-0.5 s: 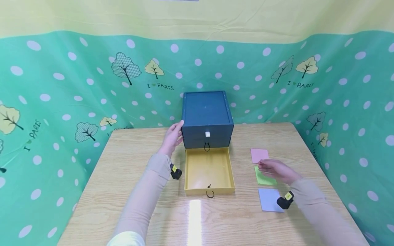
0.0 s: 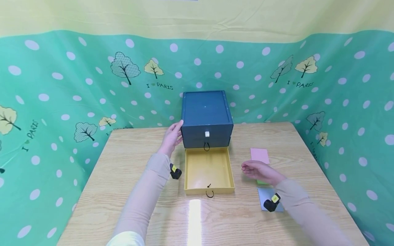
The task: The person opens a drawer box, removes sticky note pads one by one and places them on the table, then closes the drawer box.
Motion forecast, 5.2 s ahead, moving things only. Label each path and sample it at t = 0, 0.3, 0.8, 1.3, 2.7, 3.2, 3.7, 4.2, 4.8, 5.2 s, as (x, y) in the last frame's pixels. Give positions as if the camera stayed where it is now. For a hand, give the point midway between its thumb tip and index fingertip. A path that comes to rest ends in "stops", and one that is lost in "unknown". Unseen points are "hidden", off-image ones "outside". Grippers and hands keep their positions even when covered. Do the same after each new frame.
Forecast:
right hand: (243, 166) (233, 168) (220, 181) (213, 203) (205, 202) (205, 200) (204, 200) (204, 195) (206, 189) (206, 187)

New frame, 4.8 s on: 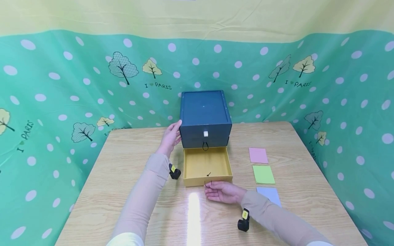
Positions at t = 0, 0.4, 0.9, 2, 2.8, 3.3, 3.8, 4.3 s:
right hand: (205, 189) (205, 186) (204, 185) (203, 183) (203, 180) (203, 178) (203, 175) (202, 173)

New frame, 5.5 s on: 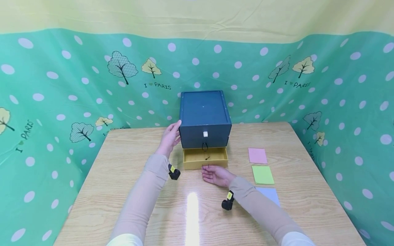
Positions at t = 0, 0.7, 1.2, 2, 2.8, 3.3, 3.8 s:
right hand: (202, 169) (201, 167) (201, 166) (201, 162) (201, 159) stops

